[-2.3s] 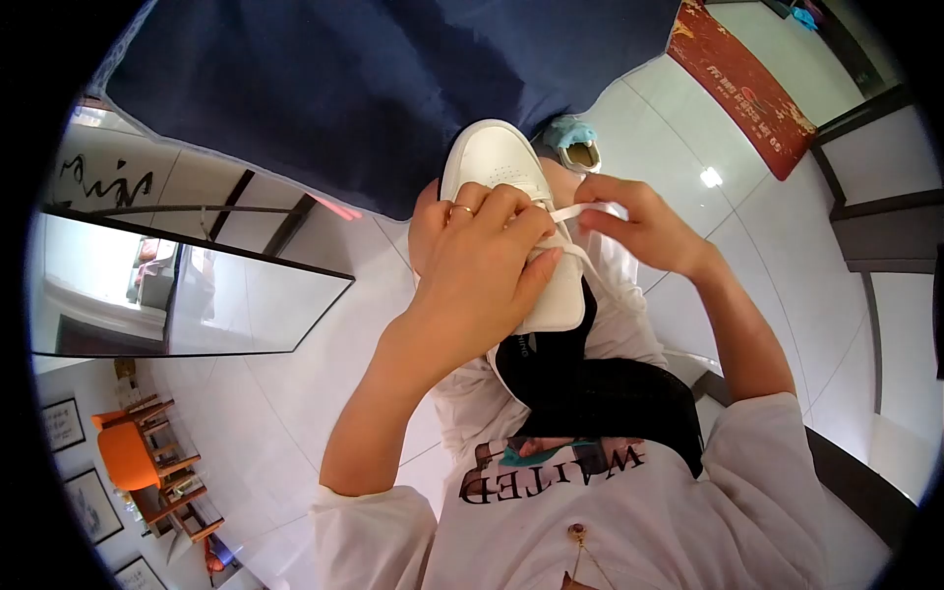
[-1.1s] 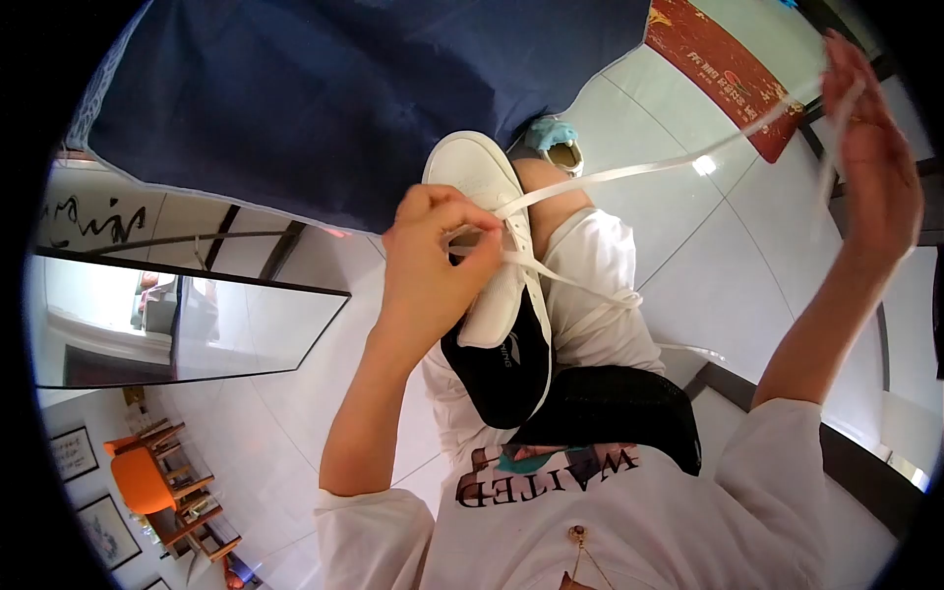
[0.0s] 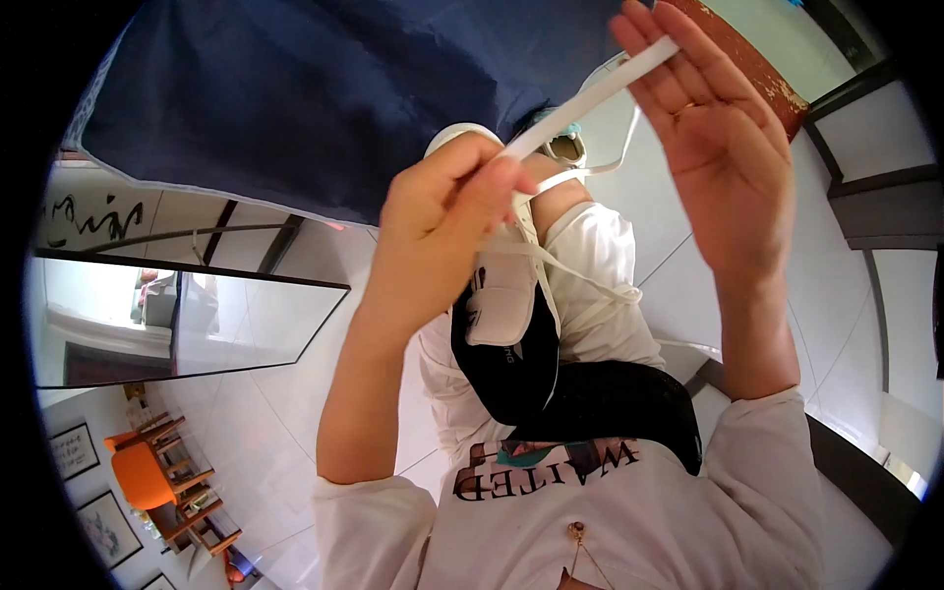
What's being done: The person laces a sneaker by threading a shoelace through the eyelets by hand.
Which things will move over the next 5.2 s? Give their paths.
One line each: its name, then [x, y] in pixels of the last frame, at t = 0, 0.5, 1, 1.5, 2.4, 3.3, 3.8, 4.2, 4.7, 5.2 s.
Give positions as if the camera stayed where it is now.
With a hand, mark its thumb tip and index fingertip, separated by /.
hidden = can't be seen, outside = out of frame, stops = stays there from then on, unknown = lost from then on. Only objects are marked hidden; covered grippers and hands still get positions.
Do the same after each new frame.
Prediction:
white shoelace: [568, 115] [553, 186] [531, 212] [528, 219] [526, 225] [536, 191] [480, 243] [478, 256] [524, 225] [535, 228]
left hand: [515, 168]/[521, 190] [538, 195]/[536, 167] [504, 237]/[499, 229] [513, 236]/[504, 223] [508, 232]/[508, 215] [499, 241]/[507, 226] [244, 384]/[239, 381] [234, 460]/[230, 461] [486, 253]/[487, 235] [498, 243]/[481, 245]
right hand: [703, 91]/[666, 12] [559, 198]/[544, 166] [559, 204]/[554, 198] [551, 205]/[548, 199] [539, 205]/[536, 204] [531, 244]/[550, 250] [546, 238]/[565, 241] [538, 249]/[556, 251] [562, 196]/[554, 204] [570, 219]/[557, 205]

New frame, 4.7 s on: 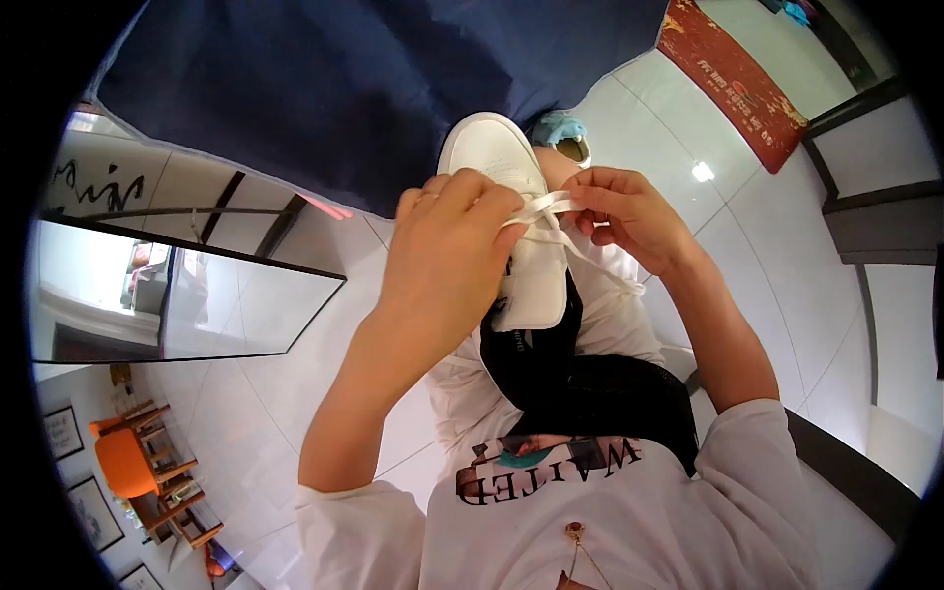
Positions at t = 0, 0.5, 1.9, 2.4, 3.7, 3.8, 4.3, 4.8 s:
white shoelace: [543, 209] [554, 212] [493, 240] [497, 219] [548, 212] stops
left hand: [509, 231]/[511, 213] [516, 226]/[500, 225] [387, 322]/[373, 336] [482, 240]/[470, 212] [532, 231]/[516, 220] [535, 229]/[517, 220] [560, 235]/[536, 216] [535, 222]/[525, 216]
right hand: [578, 186]/[569, 194] [588, 207]/[580, 189] [549, 226]/[550, 209] [539, 212]/[543, 201] [553, 191]/[556, 179] [554, 200]/[561, 199] [561, 187]/[564, 205] [568, 180]/[576, 198]

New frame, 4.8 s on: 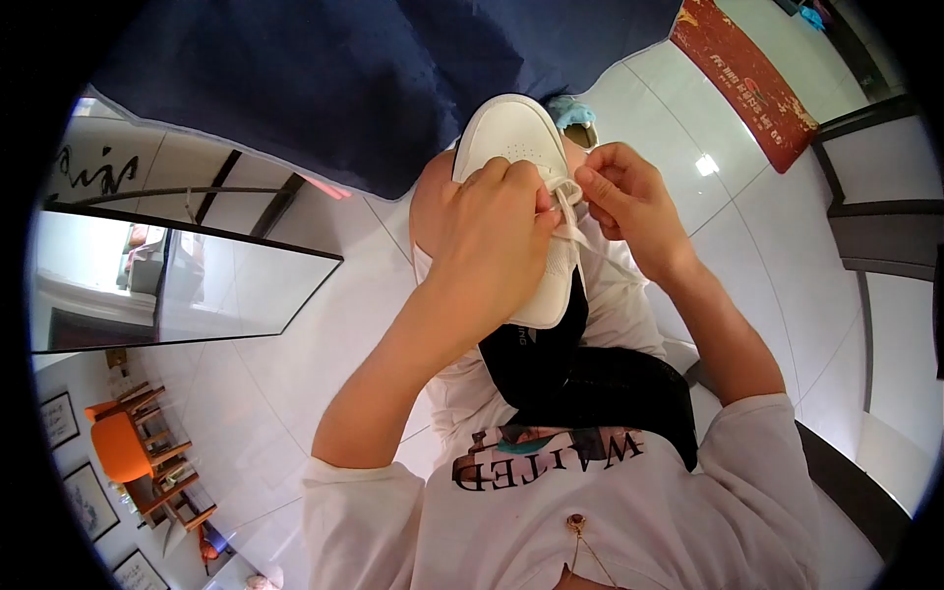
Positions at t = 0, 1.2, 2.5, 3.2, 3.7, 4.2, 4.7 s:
white sneaker with black lining: [546, 254] [521, 253] [508, 258] stops
white shoelace: [565, 198] [508, 229] [499, 225] [503, 227] [519, 221] stops
left hand: [546, 211]/[536, 204] [446, 264]/[432, 271] [497, 264]/[468, 254] [475, 254]/[464, 237] [480, 324]/[500, 263] [471, 314]/[516, 277] [510, 336]/[536, 295]
right hand: [581, 169]/[589, 188] [564, 217]/[577, 201] [546, 334]/[527, 289] [556, 334]/[557, 325] [546, 326]/[541, 317] [576, 313]/[576, 246] [597, 294]/[605, 238]

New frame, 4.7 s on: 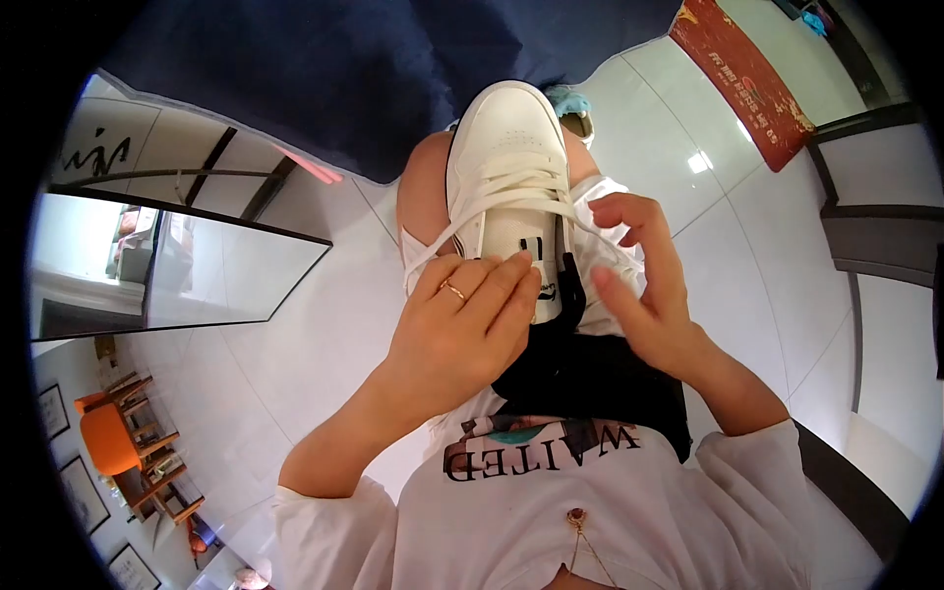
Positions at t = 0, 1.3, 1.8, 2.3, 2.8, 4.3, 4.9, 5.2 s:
white shoelace: [519, 198] [548, 199] [538, 201] [539, 200] [533, 194] [524, 195] [530, 194] [561, 194]
left hand: [505, 316]/[533, 273] [446, 209]/[444, 191] [440, 216]/[439, 210] [477, 237]/[461, 234] [259, 211]/[285, 247] [124, 337]/[125, 332] [426, 221]/[416, 189] [536, 239]/[536, 214]
right hand: [595, 274]/[605, 218] [793, 193]/[787, 195] [831, 205]/[824, 191] [834, 193]/[827, 178] [836, 202]/[835, 189] [829, 150]/[819, 143] [615, 212]/[614, 205] [612, 215]/[614, 209]

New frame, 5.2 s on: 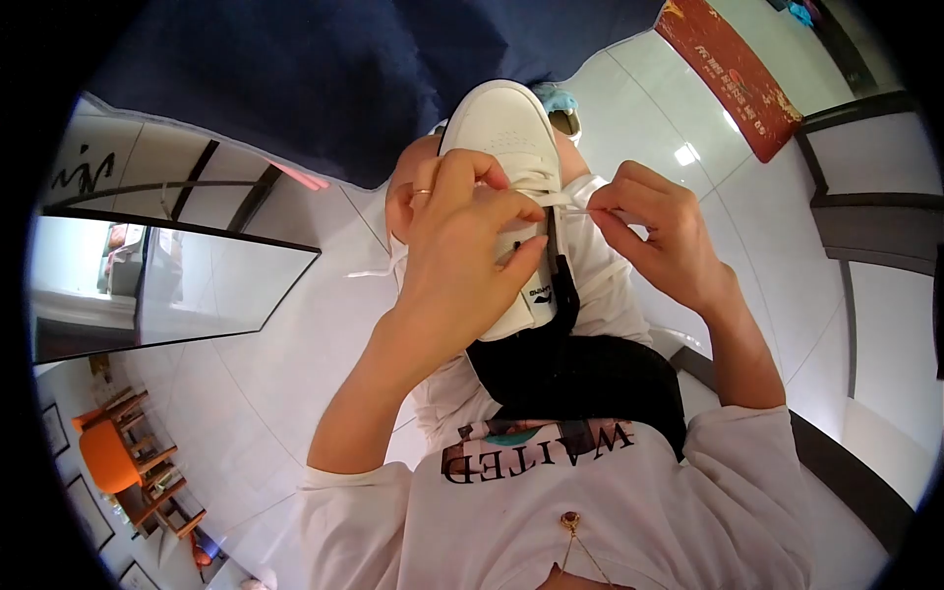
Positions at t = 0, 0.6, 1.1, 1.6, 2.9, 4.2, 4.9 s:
white shoelace: [553, 199] [565, 197] [570, 192] [550, 189] [496, 235] [478, 201] [502, 205]
left hand: [529, 246]/[528, 220] [537, 237]/[542, 215] [544, 239]/[547, 215] [543, 229]/[546, 211] [140, 431]/[135, 429] [475, 283]/[445, 292] [410, 226]/[402, 243]
right hand: [605, 218]/[607, 213] [600, 222]/[603, 214] [622, 218]/[611, 213] [593, 225]/[589, 219] [580, 261]/[597, 256] [517, 271]/[507, 258] [861, 200]/[843, 227]

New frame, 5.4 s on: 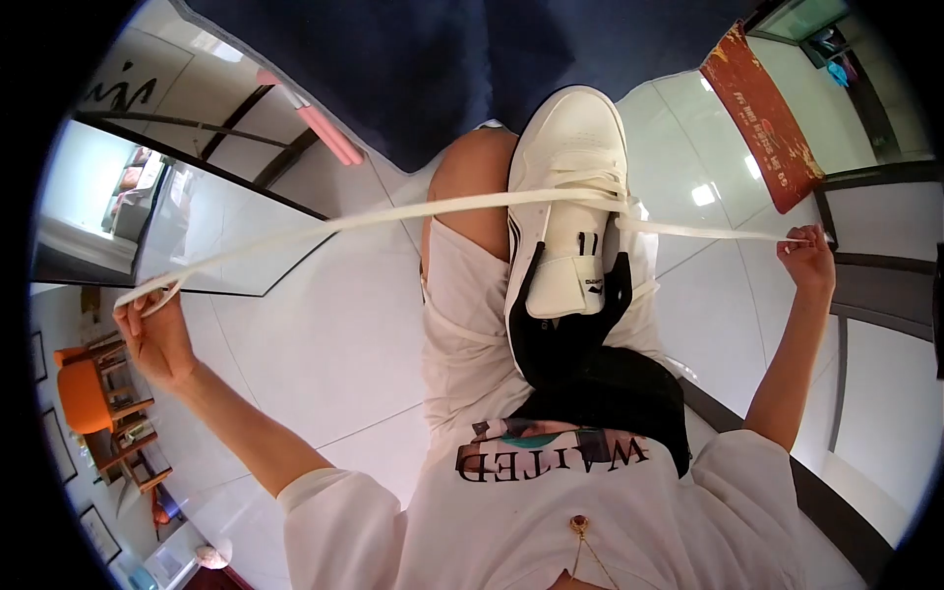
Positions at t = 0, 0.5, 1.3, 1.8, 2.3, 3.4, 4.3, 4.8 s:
white shoelace: [575, 196] [563, 198] [495, 172] [500, 186] [506, 190] [599, 209] [610, 216] [623, 220]
left hand: [121, 315]/[121, 322] [145, 309]/[142, 276] [514, 186]/[518, 187] [518, 201]/[513, 201] [524, 209]/[523, 216] [520, 238]/[502, 236] [554, 253]/[542, 209] [591, 264]/[598, 240]
right hand: [815, 224]/[812, 229] [766, 193]/[763, 192] [575, 229]/[565, 209] [565, 232]/[557, 211] [558, 216]/[560, 215] [927, 274]/[922, 254] [834, 180]/[818, 172] [666, 242]/[665, 233]

